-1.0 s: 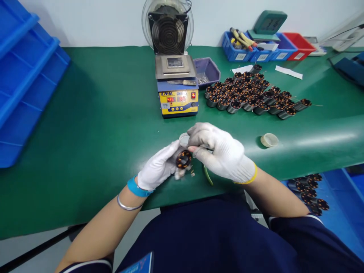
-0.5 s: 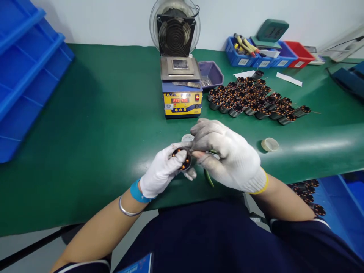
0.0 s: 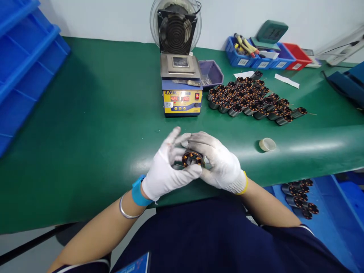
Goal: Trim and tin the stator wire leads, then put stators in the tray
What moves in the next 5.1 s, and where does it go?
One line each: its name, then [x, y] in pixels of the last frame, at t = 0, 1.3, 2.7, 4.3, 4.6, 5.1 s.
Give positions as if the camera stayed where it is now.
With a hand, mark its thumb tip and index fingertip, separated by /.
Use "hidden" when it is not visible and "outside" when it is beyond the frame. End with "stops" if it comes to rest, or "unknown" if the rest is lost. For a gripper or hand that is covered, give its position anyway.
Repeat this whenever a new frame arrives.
copper-wound stator: [192, 159] [198, 138] hidden [301, 214] hidden hidden
left hand: [203, 166]/[192, 138] [160, 121]/[159, 131] [167, 122]/[163, 126] unknown
right hand: [190, 167]/[184, 148] [202, 143]/[196, 132] [186, 20]/[197, 42] [302, 207]/[302, 212] [299, 177]/[316, 179] [234, 115]/[235, 110]

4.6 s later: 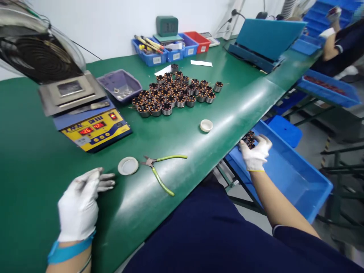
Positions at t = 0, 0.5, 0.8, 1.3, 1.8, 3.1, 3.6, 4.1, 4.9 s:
copper-wound stator: [167, 108] [169, 111] [136, 161] [102, 202] [108, 209] [127, 202] [140, 179] [142, 175] [131, 173]
left hand: [102, 171]/[101, 170] [98, 173]/[99, 173] [98, 188]/[107, 172] [73, 199]/[114, 193] [86, 199]/[115, 196] [89, 201]/[125, 192] [113, 216]/[97, 224] [22, 204]/[61, 214] [112, 190]/[121, 198]
right hand: [238, 140]/[248, 135] [167, 116]/[167, 111] [133, 175]/[130, 168] [104, 201]/[101, 188] [103, 202]/[103, 194] [127, 217]/[111, 195] [136, 192]/[127, 176] [137, 188]/[121, 165] [133, 180]/[115, 161]

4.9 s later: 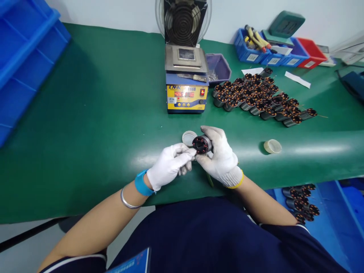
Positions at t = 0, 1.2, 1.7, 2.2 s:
copper-wound stator: [202, 145] [199, 136] [207, 64] hidden
left hand: [199, 149]/[188, 158] [172, 125]/[167, 126] [185, 134]/[178, 128] [180, 130]/[174, 126]
right hand: [199, 151]/[200, 128] [197, 131]/[194, 130] [203, 62]/[201, 56] unknown

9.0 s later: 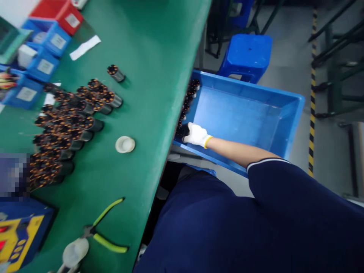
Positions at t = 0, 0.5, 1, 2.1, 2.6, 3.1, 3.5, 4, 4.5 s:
copper-wound stator: [114, 99] [114, 99] [115, 100] outside outside outside outside outside outside
right hand: [184, 139]/[186, 130] [154, 124]/[152, 103] [112, 114]/[117, 100] outside outside outside outside outside/[39, 265] outside

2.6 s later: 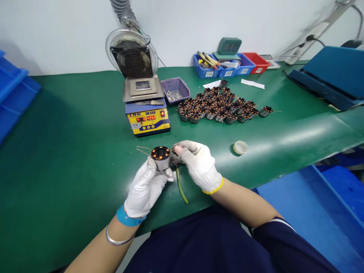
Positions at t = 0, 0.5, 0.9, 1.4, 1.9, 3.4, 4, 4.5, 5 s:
copper-wound stator: [161, 158] [167, 173] [172, 188] [163, 167] [174, 169] [173, 157] [170, 157] [161, 111] [151, 62]
right hand: [174, 147]/[173, 149] [157, 185]/[159, 181] [168, 184]/[167, 181] [201, 152]/[200, 155] [169, 182]/[173, 160] [174, 166]/[170, 150] [170, 157]/[168, 157] unknown

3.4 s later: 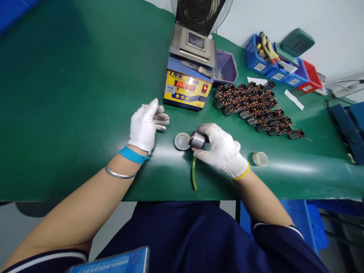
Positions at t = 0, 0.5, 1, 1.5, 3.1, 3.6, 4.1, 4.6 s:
copper-wound stator: [198, 140] [195, 139] [209, 84] [229, 10] [266, 205] [259, 192] hidden hidden
copper-wound stator: [296, 134] [296, 134] [296, 134] [296, 134] [296, 134] [296, 134] [298, 135] [290, 139]
left hand: [162, 95]/[162, 110] [181, 108]/[180, 127] [174, 101]/[173, 117] [176, 99]/[172, 111] unknown
right hand: [197, 149]/[197, 132] [195, 138]/[191, 137] unknown

